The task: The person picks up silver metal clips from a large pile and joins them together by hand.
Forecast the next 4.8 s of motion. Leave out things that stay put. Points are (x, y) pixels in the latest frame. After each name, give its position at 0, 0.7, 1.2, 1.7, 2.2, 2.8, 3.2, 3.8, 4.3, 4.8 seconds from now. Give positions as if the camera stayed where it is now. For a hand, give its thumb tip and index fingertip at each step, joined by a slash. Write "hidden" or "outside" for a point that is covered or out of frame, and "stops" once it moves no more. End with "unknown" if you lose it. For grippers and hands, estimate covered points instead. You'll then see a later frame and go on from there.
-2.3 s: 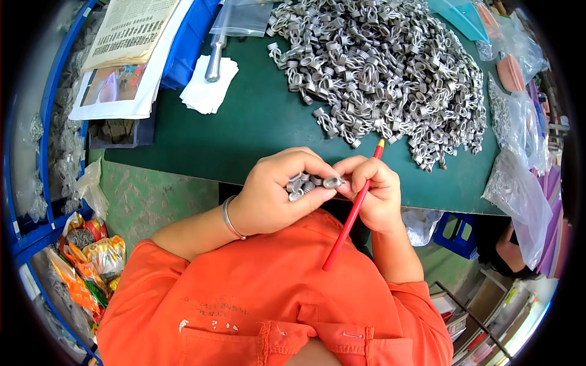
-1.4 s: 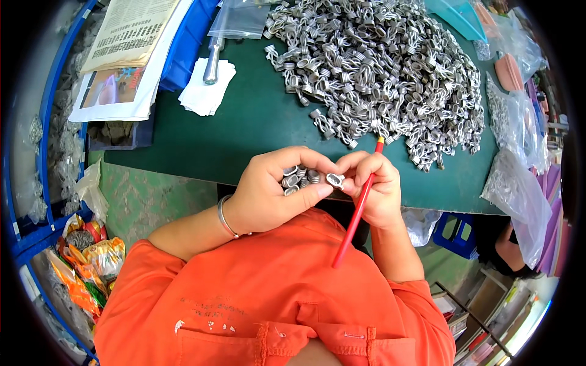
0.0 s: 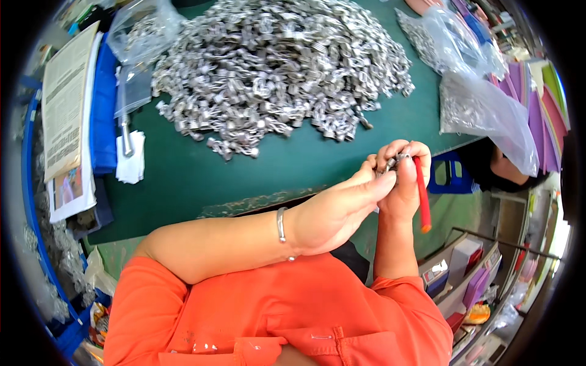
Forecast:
red pencil: (422, 194) (431, 188) (276, 183) (275, 193) (268, 216) (268, 163) (282, 201) (274, 197) (271, 184) (289, 196)
handful of silver metal clips: hidden (240, 151) (224, 155) (239, 175) (242, 194) (206, 182) (216, 202) (214, 192) (207, 179) (213, 196)
silver metal clip: hidden hidden hidden hidden hidden (238, 132) (249, 190) hidden hidden hidden
silver metal clip: hidden hidden hidden hidden hidden hidden hidden hidden (236, 161) (246, 186)
left hand: (387, 166)/(407, 162) (214, 154)/(218, 145) (206, 154)/(208, 144) (231, 191)/(225, 169) (224, 178)/(243, 171) (226, 173)/(225, 162) (243, 197)/(238, 183) (206, 164)/(224, 161) (222, 171)/(226, 158) (239, 195)/(233, 177)
right hand: (402, 159)/(410, 153) (436, 159)/(439, 162) (261, 158)/(267, 155) (256, 176)/(274, 167) (246, 194)/(259, 198) (253, 133)/(267, 133) (259, 184)/(277, 174) (248, 177)/(266, 173) (248, 162)/(264, 162) (263, 181)/(280, 172)

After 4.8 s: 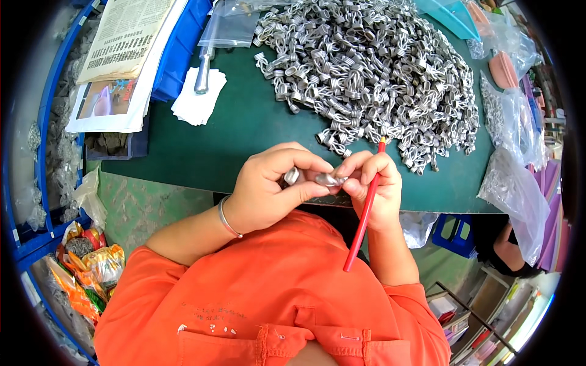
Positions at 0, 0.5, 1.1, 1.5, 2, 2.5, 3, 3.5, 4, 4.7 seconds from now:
red pencil: (367, 206) (354, 216) (357, 196) (357, 213) (352, 227) (360, 159) (360, 169) (360, 200) (364, 205) (353, 201)
handful of silver metal clips: (292, 176) (291, 170) (289, 159) (302, 189) (297, 178) (281, 159) (282, 158) (290, 177) (291, 178) (294, 186)
silver metal clip: (333, 144) (333, 144) (333, 162) (332, 194) (310, 178) hidden hidden hidden hidden hidden
silver metal clip: hidden hidden hidden hidden hidden hidden (329, 140) (327, 174) (326, 178) (327, 184)
left hand: (319, 186)/(324, 166) (318, 174)/(328, 162) (314, 164)/(313, 152) (323, 201)/(330, 181) (310, 160)/(326, 157) (308, 157)/(304, 154) (309, 152)/(310, 139) (316, 187)/(313, 171) (315, 183)/(311, 169) (323, 193)/(320, 175)
right hand: (348, 182)/(366, 180) (330, 196)/(370, 193) (349, 167)/(364, 173) (343, 187)/(361, 185) (321, 209)/(351, 208) (355, 138)/(361, 137) (351, 150)/(361, 155) (343, 178)/(361, 181) (352, 178)/(368, 179) (338, 187)/(355, 185)

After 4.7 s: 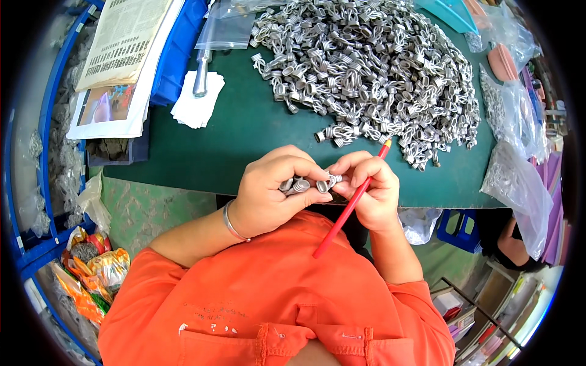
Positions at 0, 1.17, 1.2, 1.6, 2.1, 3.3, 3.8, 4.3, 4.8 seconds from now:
red pencil: (354, 199) (355, 186) (354, 191) (340, 186) (349, 199) (379, 179) (370, 190) (366, 197) (366, 202)
handful of silver metal clips: (295, 186) (293, 164) (293, 166) (275, 151) (289, 169) (287, 161) (301, 157) (307, 168) (296, 162)
silver metal clip: (328, 183) (329, 164) (327, 165) (309, 166) (321, 164) hidden hidden hidden hidden
silver metal clip: hidden hidden hidden hidden hidden (355, 143) (337, 159) (340, 171) (337, 167)
left hand: (324, 192)/(320, 174) (318, 170)/(316, 159) (318, 172)/(315, 162) (304, 149)/(302, 144) (318, 179)/(315, 163) (295, 133)/(311, 135) (323, 165)/(323, 150) (335, 181)/(337, 161) (322, 168)/(327, 159)
right hand: (339, 185)/(356, 182) (338, 167)/(359, 165) (336, 170)/(359, 168) (323, 176)/(339, 171) (336, 173)/(354, 172) (365, 151)/(381, 157) (352, 168)/(372, 169) (349, 176)/(371, 174) (340, 182)/(379, 174)

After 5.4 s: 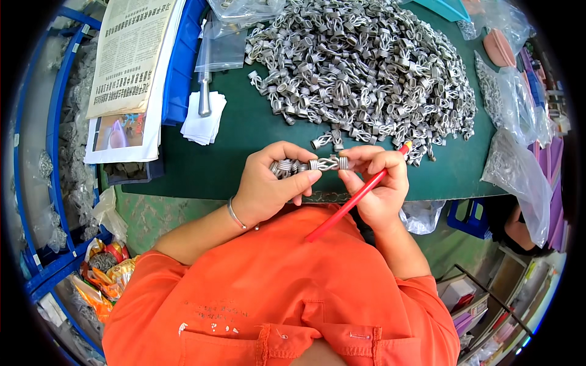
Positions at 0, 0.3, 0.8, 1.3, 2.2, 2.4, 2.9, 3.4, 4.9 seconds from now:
red pencil: (358, 194) (359, 193) (343, 164) (356, 170) (365, 193) (364, 188) (452, 144) (525, 144) (362, 196)
handful of silver metal clips: (287, 167) (287, 168) (276, 169) (295, 171) (300, 175) (289, 167) (275, 162) (290, 134) hidden
silver metal clip: (322, 140) (322, 140) (323, 141) (328, 147) (337, 171) (335, 163) (443, 108) hidden hidden
left hand: (314, 174)/(311, 162) (314, 173)/(311, 161) (282, 146)/(289, 145) (314, 161)/(315, 150) (326, 187)/(328, 167) (317, 174)/(318, 160) (301, 165)/(300, 152) (323, 133)/(317, 124) (322, 178)/(330, 159)
right hand: (343, 173)/(371, 169) (341, 174)/(369, 171) (346, 152)/(345, 147) (341, 156)/(359, 159) (342, 177)/(366, 166) (342, 173)/(373, 159) (461, 111)/(475, 126) (512, 106)/(509, 105) (350, 170)/(356, 162)

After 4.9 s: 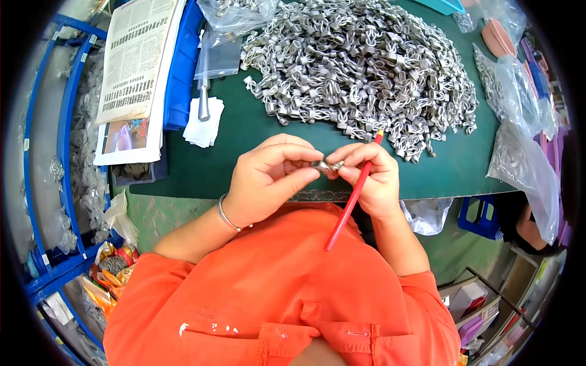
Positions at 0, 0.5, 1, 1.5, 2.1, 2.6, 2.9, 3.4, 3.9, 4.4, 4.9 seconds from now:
red pencil: (355, 192) (353, 199) (368, 159) (363, 193) (353, 202) (371, 165) (357, 191) (357, 193) (376, 148) (379, 162) (377, 183)
handful of silver metal clips: (328, 167) (330, 168) (293, 153) (303, 168) (306, 160) (291, 151) (301, 162) (299, 161) (294, 160) (289, 155) hidden
silver metal clip: hidden hidden (357, 137) (332, 170) (331, 169) hidden hidden hidden hidden hidden hidden
silver metal clip: hidden hidden hidden hidden hidden (356, 134) (331, 165) (338, 168) hidden hidden hidden
left hand: (312, 175)/(319, 155) (316, 165)/(326, 156) (315, 155)/(309, 158) (328, 181)/(328, 167) (322, 157)/(335, 151) (316, 156)/(316, 150) (325, 171)/(327, 157) (324, 165)/(333, 159) (309, 147)/(315, 157) (286, 123)/(297, 148) (349, 123)/(386, 153)
right hand: (342, 167)/(347, 158) (336, 180)/(358, 175) (366, 146)/(377, 145) (348, 169)/(363, 167) (333, 191)/(363, 187) (361, 149)/(378, 153) (341, 173)/(360, 169) (338, 179)/(370, 172) (368, 142)/(387, 139) (369, 149)/(384, 144) (372, 161)/(384, 167)

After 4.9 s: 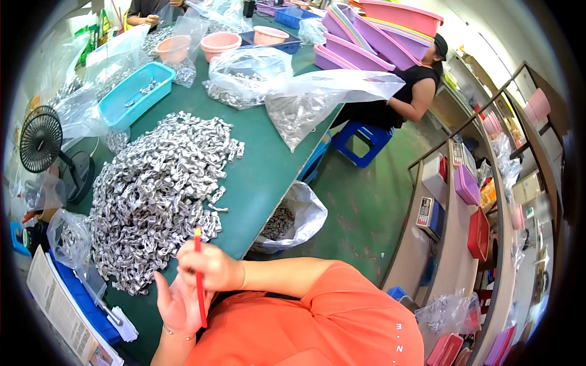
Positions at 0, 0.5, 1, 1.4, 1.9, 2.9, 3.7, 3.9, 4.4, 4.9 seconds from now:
red pencil: (200, 279) (303, 210) (285, 218) (224, 246) (194, 255) (199, 191) (238, 208) (235, 213) (218, 220) (198, 197)
large pile of silver metal clips: (160, 197) (160, 197) (165, 195) (159, 195) (156, 202) (155, 213) stops
left hand: (153, 270)/(194, 253) (157, 240)/(162, 237) (157, 199)/(148, 171) (156, 238)/(157, 213) (166, 263)/(166, 253) (157, 309)/(151, 306) outside outside/(183, 362) (183, 343)/(171, 338) (180, 339)/(165, 332)
right hand: (184, 272)/(190, 269) (302, 186)/(303, 192) (267, 197)/(276, 194) (206, 239)/(204, 225) (184, 255)/(172, 244) (193, 178)/(196, 176) (227, 197)/(232, 193) (229, 204)/(231, 199) (214, 209)/(208, 206) (191, 186)/(192, 185)

